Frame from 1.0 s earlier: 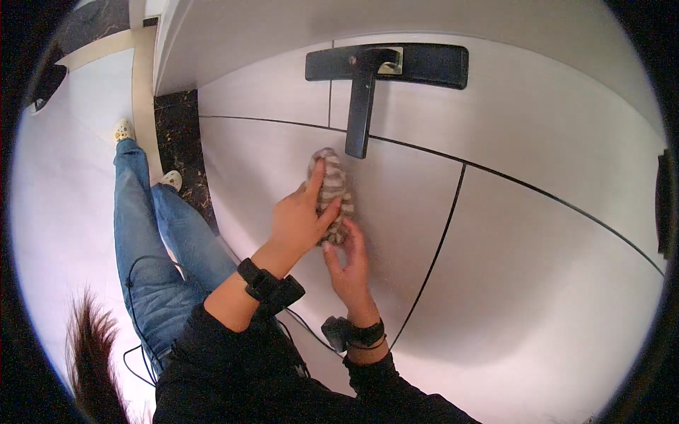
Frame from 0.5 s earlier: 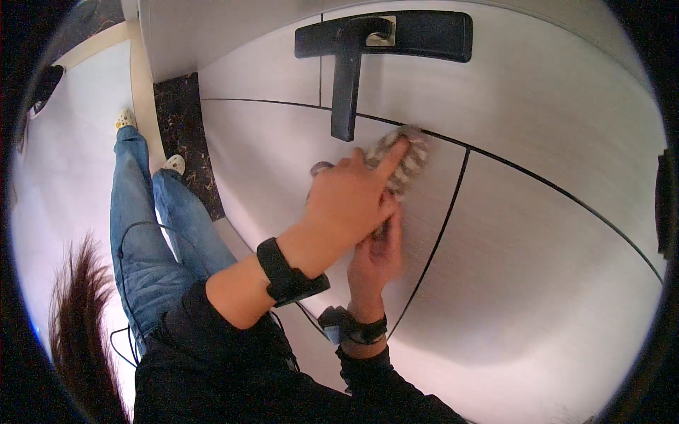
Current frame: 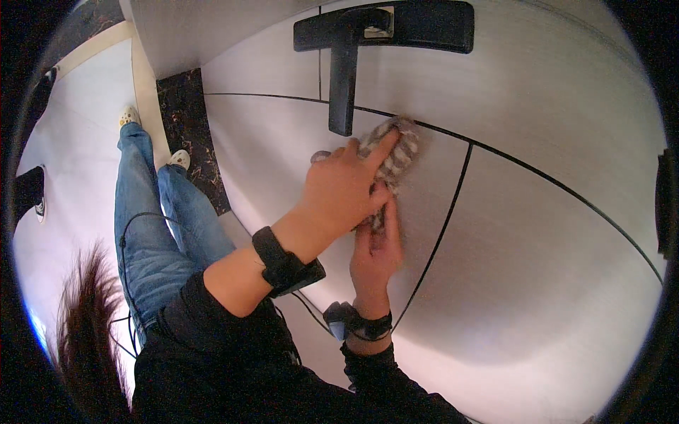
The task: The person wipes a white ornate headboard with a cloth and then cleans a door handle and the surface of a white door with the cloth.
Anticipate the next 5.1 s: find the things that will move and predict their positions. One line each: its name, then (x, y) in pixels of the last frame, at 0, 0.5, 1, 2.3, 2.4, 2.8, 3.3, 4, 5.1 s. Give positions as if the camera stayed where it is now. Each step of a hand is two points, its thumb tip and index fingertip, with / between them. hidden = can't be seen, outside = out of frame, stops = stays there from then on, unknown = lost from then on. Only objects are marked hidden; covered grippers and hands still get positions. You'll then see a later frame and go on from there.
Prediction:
gray and white striped cloth: (383, 165) (371, 157) (359, 150) (389, 189) (362, 183) (367, 173) (375, 174) (327, 146) (317, 207)
left hand: (376, 182)/(388, 134) (368, 175)/(375, 126) (356, 166)/(365, 120) (390, 202)/(404, 147) (363, 196)/(373, 144) (367, 175)/(366, 119) (377, 178)/(388, 116) (325, 155)/(327, 123) (326, 210)/(322, 184)
right hand: (369, 223)/(388, 195) (361, 213)/(378, 184) (349, 200)/(365, 171) (375, 231)/(398, 204) (351, 227)/(371, 199) (364, 217)/(384, 190) (365, 215)/(389, 190) (327, 186)/(320, 173) (316, 228)/(309, 213)

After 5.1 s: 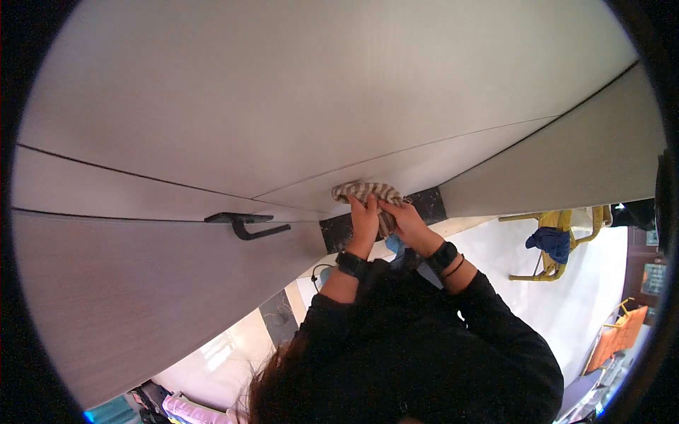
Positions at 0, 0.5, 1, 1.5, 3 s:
gray and white striped cloth: (371, 197) (385, 199) (368, 204) (365, 207) (346, 192)
left hand: (372, 192)/(359, 187) (388, 200)/(370, 192) (369, 223)/(367, 197) (355, 226)/(364, 203) (329, 219)/(333, 199)
right hand: (383, 203)/(376, 202) (394, 207)/(386, 205) (365, 216)/(381, 201) (384, 195)/(400, 192) (347, 201)/(357, 184)

